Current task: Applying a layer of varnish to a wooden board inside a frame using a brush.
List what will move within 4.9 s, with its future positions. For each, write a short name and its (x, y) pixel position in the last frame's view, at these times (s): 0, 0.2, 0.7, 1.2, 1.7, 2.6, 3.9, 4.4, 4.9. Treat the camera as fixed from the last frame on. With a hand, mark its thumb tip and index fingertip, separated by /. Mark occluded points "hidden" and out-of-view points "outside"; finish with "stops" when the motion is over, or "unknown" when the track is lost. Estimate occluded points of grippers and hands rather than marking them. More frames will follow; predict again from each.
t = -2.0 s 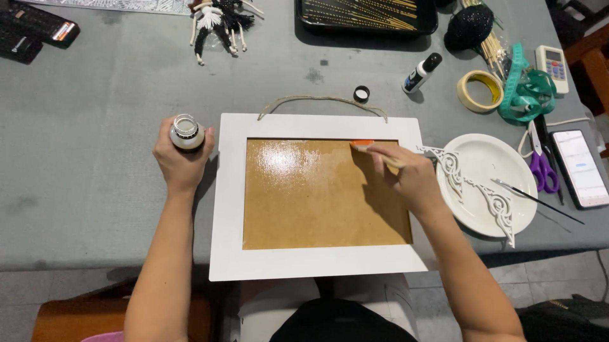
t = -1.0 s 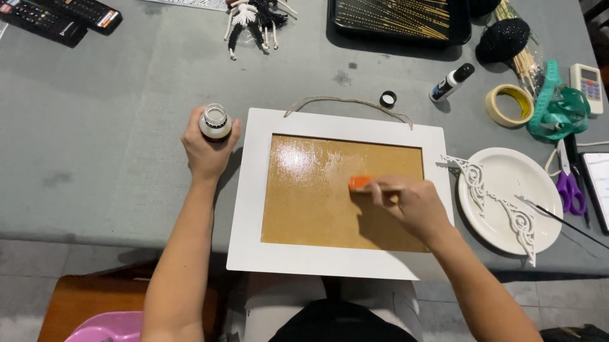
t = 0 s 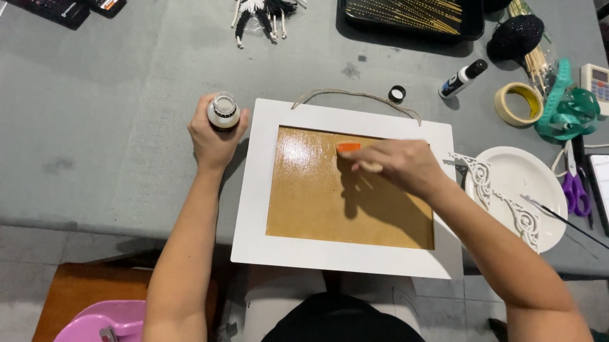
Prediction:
small open varnish bottle: (224, 112) (228, 113) (226, 111) (228, 112) (230, 112) (227, 111) (298, 139) (322, 153) (310, 157)
flat wooden brush with orange bristles: (361, 159) (360, 206) (350, 211) (356, 220) (372, 205) (411, 212) (440, 152) (484, 195) (421, 141)
left hand: (245, 111)/(225, 102) (248, 111)/(228, 102) (247, 110)/(227, 100) (248, 109)/(229, 99) (250, 109)/(230, 101) (249, 110)/(228, 102) (324, 153)/(312, 138) (341, 173)/(334, 149) (331, 174)/(322, 154)
right hand: (359, 166)/(354, 161) (354, 209)/(356, 209) (345, 211)/(348, 211) (361, 217)/(355, 222) (375, 201)/(373, 204) (411, 212)/(416, 211) (442, 155)/(439, 155) (480, 184)/(475, 189) (417, 135)/(426, 140)

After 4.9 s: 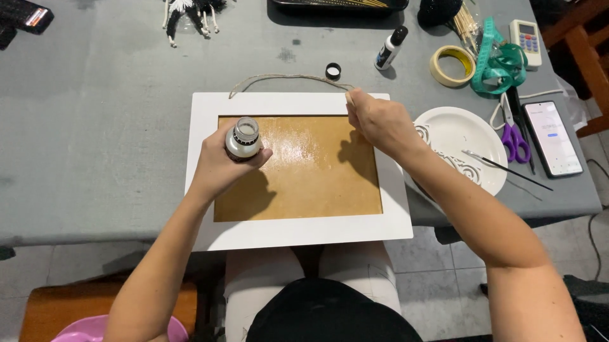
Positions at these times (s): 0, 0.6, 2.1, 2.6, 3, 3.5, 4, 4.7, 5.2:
small open varnish bottle: (243, 141) (256, 145) (315, 168) (313, 168) (313, 167) (312, 163) (253, 137) (164, 113) (173, 119)
flat wooden brush with orange bristles: (354, 112) (368, 172) (421, 169) (416, 174) (407, 175) (393, 173) (347, 204) (339, 212) (302, 221)
left hand: (267, 154)/(255, 136) (280, 162)/(267, 142) (303, 172)/(304, 159) (296, 179)/(304, 156) (296, 178)/(305, 156) (306, 179)/(307, 154) (273, 153)/(259, 127) (193, 110)/(170, 112) (197, 119)/(175, 110)
right hand: (350, 107)/(358, 110) (364, 180)/(372, 174) (431, 169)/(433, 158) (421, 170)/(435, 166) (408, 175)/(417, 169) (398, 171)/(404, 168) (342, 209)/(350, 211) (334, 216)/(338, 217) (300, 225)/(302, 221)

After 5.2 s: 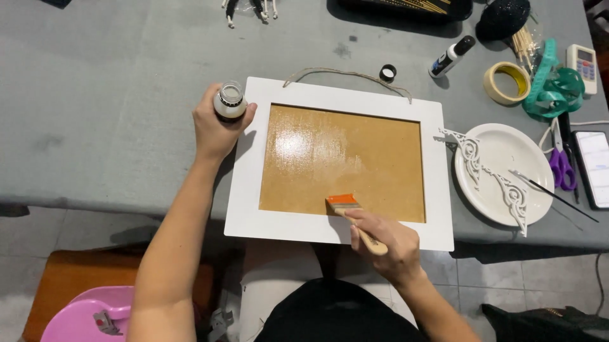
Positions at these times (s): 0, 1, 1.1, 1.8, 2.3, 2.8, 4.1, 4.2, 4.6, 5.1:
flat wooden brush with orange bristles: (357, 222) (340, 196) (329, 185) (318, 174) (313, 176) (309, 159) (359, 166) (379, 137) (390, 154) (394, 171)
left hand: (253, 106)/(234, 94) (253, 107)/(232, 94) (253, 107)/(232, 95) (249, 104)/(226, 93) (248, 105)/(226, 94) (248, 104)/(224, 93) (248, 103)/(226, 93) (247, 103)/(225, 92) stops
right hand: (353, 226)/(357, 223) (336, 207)/(336, 196) (327, 195)/(328, 190) (312, 169)/(328, 158) (308, 173)/(319, 153) (304, 156)/(315, 132) (355, 162)/(366, 140) (377, 132)/(398, 121) (388, 150)/(405, 136) (389, 167)/(404, 149)

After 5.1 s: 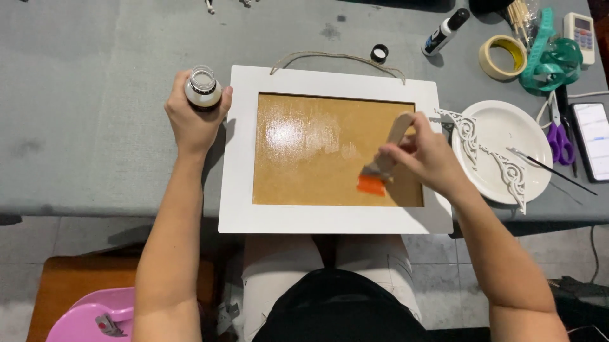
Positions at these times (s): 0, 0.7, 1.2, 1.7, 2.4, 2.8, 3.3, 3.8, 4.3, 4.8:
flat wooden brush with orange bristles: (388, 154) (395, 132) (376, 130) (365, 113) (353, 174) (388, 136) (413, 148) (430, 161) (422, 164) (430, 155)
right hand: (384, 150)/(397, 130) (392, 128)/(410, 112) (375, 129)/(388, 117) (359, 111)/(373, 103) (353, 172)/(361, 164) (389, 138)/(402, 131) (412, 155)/(427, 146) (426, 159)/(436, 136) (418, 163)/(433, 148) (428, 152)/(437, 138)

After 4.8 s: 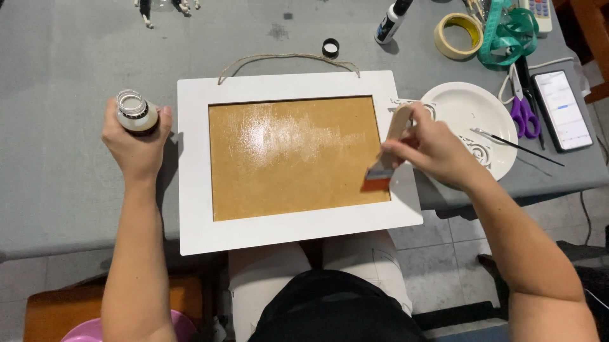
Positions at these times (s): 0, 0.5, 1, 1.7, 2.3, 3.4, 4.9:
small open varnish bottle: (137, 114) (137, 114) (136, 114) (135, 114) (128, 111) (125, 104) (129, 106)
flat wooden brush with orange bristles: (389, 150) (389, 118) (382, 116) (376, 103) (355, 132) (360, 124) (390, 143)
left hand: (167, 106)/(143, 110) (167, 107)/(142, 110) (165, 106)/(141, 111) (164, 107)/(137, 116) (160, 103)/(138, 110) (155, 100)/(121, 97) (159, 101)/(124, 97)
right hand: (386, 147)/(394, 132) (389, 118)/(407, 100) (379, 113)/(397, 98) (373, 106)/(391, 93) (355, 137)/(363, 129) (365, 128)/(375, 115) (389, 142)/(401, 119)

